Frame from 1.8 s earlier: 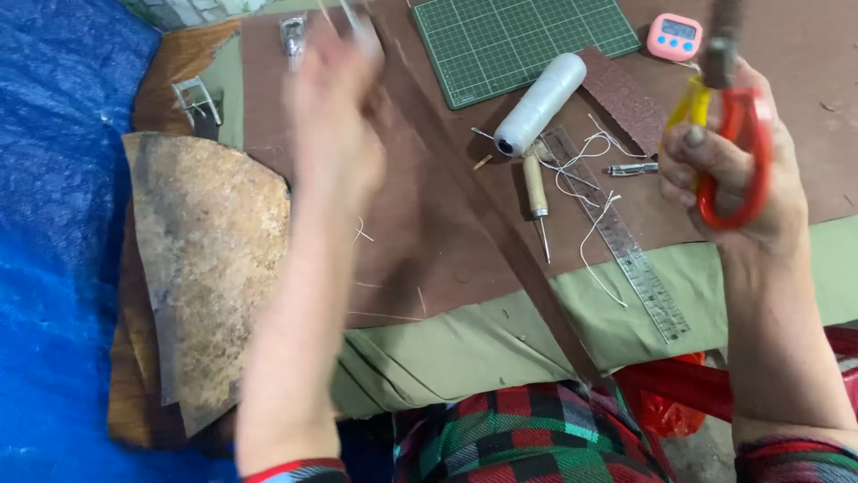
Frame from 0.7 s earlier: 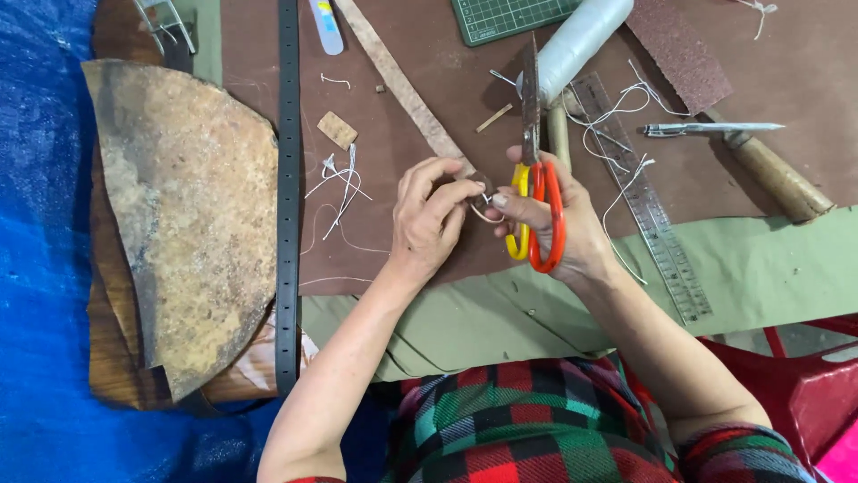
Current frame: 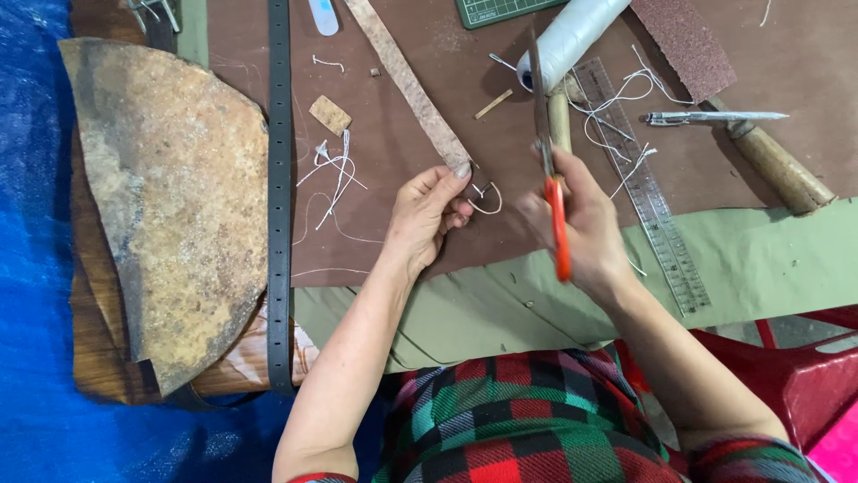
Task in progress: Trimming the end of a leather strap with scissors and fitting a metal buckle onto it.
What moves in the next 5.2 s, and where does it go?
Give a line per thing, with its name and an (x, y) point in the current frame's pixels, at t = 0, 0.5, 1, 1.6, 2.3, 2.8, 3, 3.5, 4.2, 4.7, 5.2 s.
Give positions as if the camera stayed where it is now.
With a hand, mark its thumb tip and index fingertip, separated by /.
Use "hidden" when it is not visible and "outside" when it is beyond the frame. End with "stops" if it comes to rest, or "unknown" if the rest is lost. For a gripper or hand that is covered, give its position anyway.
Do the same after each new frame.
scissors with red and yellow handles: (550, 168) (552, 287) (548, 286) (552, 283) (552, 280) (551, 278) (551, 278) (547, 278) (553, 283) stops
brown leather strap with tan underside: (402, 75) (416, 97) (419, 98) (420, 97) (420, 94) stops
left hand: (466, 172)/(465, 182) (467, 170)/(468, 181) (469, 174)/(468, 183) (471, 172)/(469, 180) (472, 174)/(471, 178) (472, 175)/(471, 177) (473, 175)/(472, 179) (476, 181)/(473, 186) stops
right hand: (519, 203)/(532, 153) (565, 303)/(534, 287) (549, 302)/(529, 290) (545, 304)/(534, 282) (547, 297)/(537, 274) (543, 299)/(536, 275) (542, 299)/(535, 276) (537, 294)/(527, 280) (535, 303)/(534, 289) (534, 298)/(533, 294) (535, 298)/(533, 287)

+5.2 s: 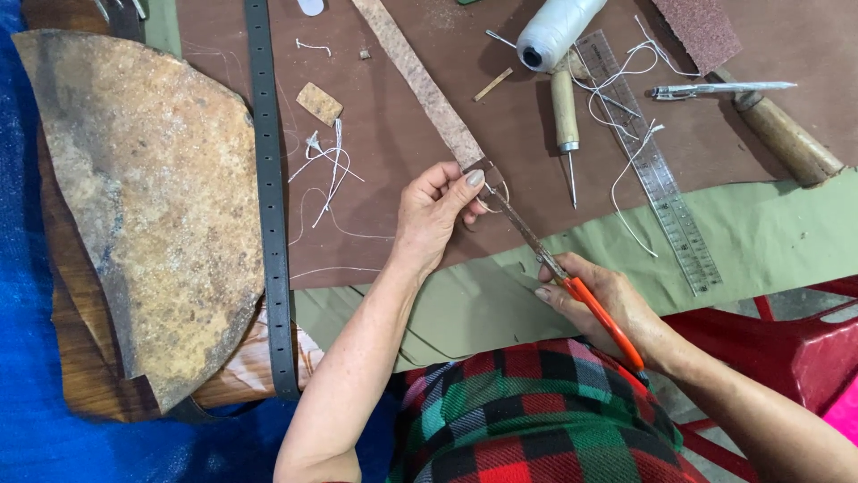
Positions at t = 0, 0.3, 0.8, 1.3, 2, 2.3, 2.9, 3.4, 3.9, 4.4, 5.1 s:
scissors with red and yellow handles: (559, 275) (563, 276) (557, 274) (608, 277) (599, 280) (575, 290) (564, 274) (561, 271) (560, 270) stops
brown leather strap with tan underside: (414, 76) (417, 75) (414, 68) (408, 69) (406, 71) (407, 66) (411, 70) (412, 70) (411, 69) (409, 64) (405, 58)
left hand: (480, 176)/(478, 183) (482, 176)/(480, 185) (482, 176)/(479, 183) (468, 167)/(469, 171) (467, 167)/(465, 170) (470, 169)/(469, 169) (475, 169)/(474, 167) (476, 171)/(473, 169) (476, 171)/(475, 174) (472, 169)/(473, 169) (549, 227)/(552, 227)
right hand: (543, 290)/(539, 279) (544, 292)/(539, 285) (541, 293)/(537, 285) (579, 326)/(581, 255) (583, 317)/(568, 272) (565, 324)/(550, 291) (557, 310)/(548, 280) (554, 301)/(544, 273) (550, 299)/(542, 271) (543, 295)/(539, 275) (534, 297)/(535, 267)

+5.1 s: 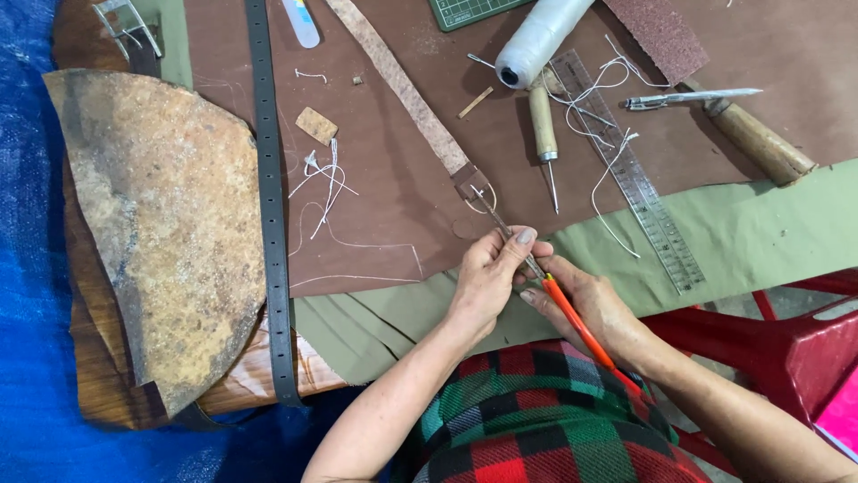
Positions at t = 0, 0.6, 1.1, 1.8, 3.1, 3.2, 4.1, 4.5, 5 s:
scissors with red and yellow handles: (540, 274) (539, 280) (533, 280) (530, 283) (543, 288) (545, 287) (624, 276) (619, 252) (618, 252)
brown leather strap with tan underside: (395, 78) (395, 78) (395, 78) (395, 78) (395, 78) (401, 86) (369, 37) (363, 57) (348, 54)
left hand: (532, 232)/(537, 232) (529, 233)/(534, 239) (549, 231)/(529, 225) (544, 227)/(546, 235) (439, 212)/(457, 184) (448, 203)/(475, 182) (463, 162)/(470, 138) (488, 158)/(491, 142) (492, 168)/(499, 168)
right hand: (522, 300)/(523, 271) (527, 301)/(524, 269) (524, 313)/(522, 280) (524, 314)/(526, 294) (537, 312)/(522, 297) (538, 314)/(524, 299) (628, 314)/(583, 274) (604, 298)/(602, 226) (602, 300)/(609, 226)

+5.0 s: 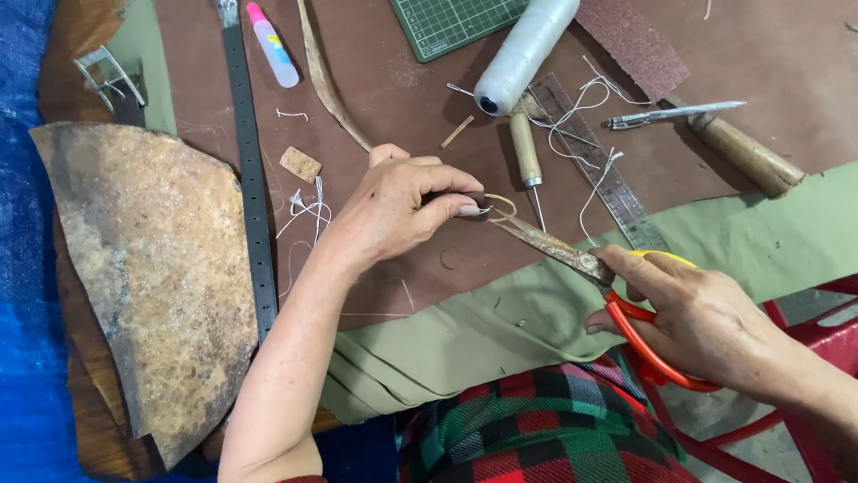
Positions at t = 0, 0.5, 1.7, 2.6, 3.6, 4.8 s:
scissors with red and yellow handles: (610, 279) (603, 294) (588, 301) stops
brown leather strap with tan underside: (326, 94) (337, 89) (402, 99) (405, 113) stops
left hand: (474, 203)/(482, 201) (482, 217)/(489, 220) (477, 214)/(459, 235) (468, 217)/(451, 239) (467, 218)/(454, 240) (419, 203)/(458, 223)
right hand: (596, 329)/(599, 252) (596, 339)/(592, 261) (589, 333)/(569, 284) stops

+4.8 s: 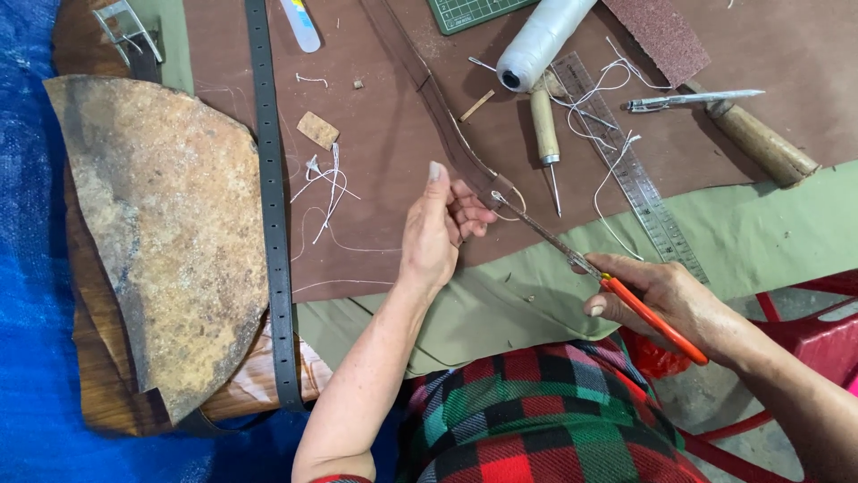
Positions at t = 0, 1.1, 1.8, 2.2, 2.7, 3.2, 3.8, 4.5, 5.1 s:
scissors with red and yellow handles: (597, 274) (646, 240) (603, 286) (577, 297) (564, 286) (560, 285) (557, 286) (555, 284) (563, 275)
left hand: (437, 169)/(473, 193) (471, 179)/(477, 197) (479, 186)/(477, 194) (482, 187)/(477, 194) (482, 183)/(475, 192) (481, 184)/(475, 189) (479, 181)/(475, 187) (481, 184)/(476, 190) (482, 188)/(477, 186)
right hand: (591, 306)/(578, 260) (625, 280)/(622, 228) (608, 301)/(571, 278) (580, 309)/(549, 298) (555, 303)/(538, 291) (555, 300)/(541, 286) (549, 305)/(539, 281) (546, 300)/(537, 279) (552, 301)/(546, 277)

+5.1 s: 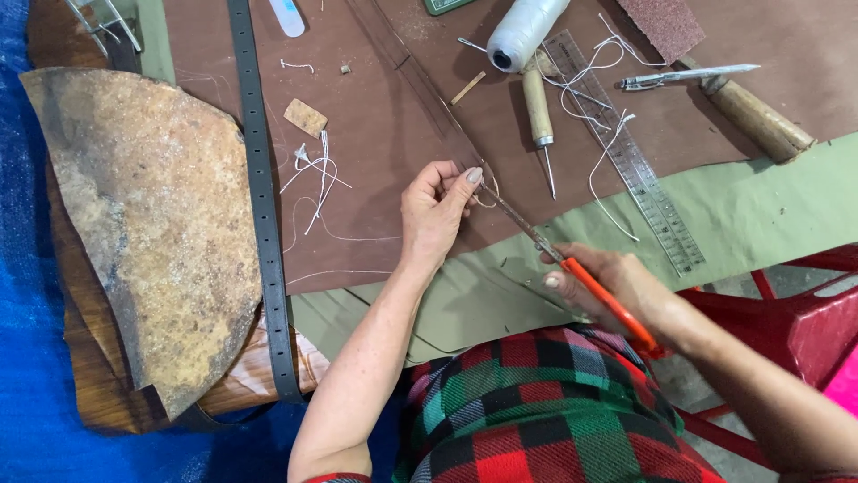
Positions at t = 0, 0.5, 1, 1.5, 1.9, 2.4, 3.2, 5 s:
scissors with red and yellow handles: (560, 259) (594, 257) (624, 221) (682, 106) (661, 105) (660, 110) (661, 110) (631, 204)
left hand: (476, 173)/(471, 171) (474, 177)/(453, 164) (467, 172)/(460, 170) (465, 171)/(462, 171) (466, 172)/(462, 171) (462, 171)/(457, 167) (464, 179)/(455, 167) (484, 183)/(478, 168)
right hand: (550, 285)/(543, 261) (584, 295)/(577, 244) (612, 271)/(608, 209) (662, 145)/(684, 98) (650, 135)/(666, 107) (517, 127)/(535, 106) (670, 166)/(682, 122) unknown

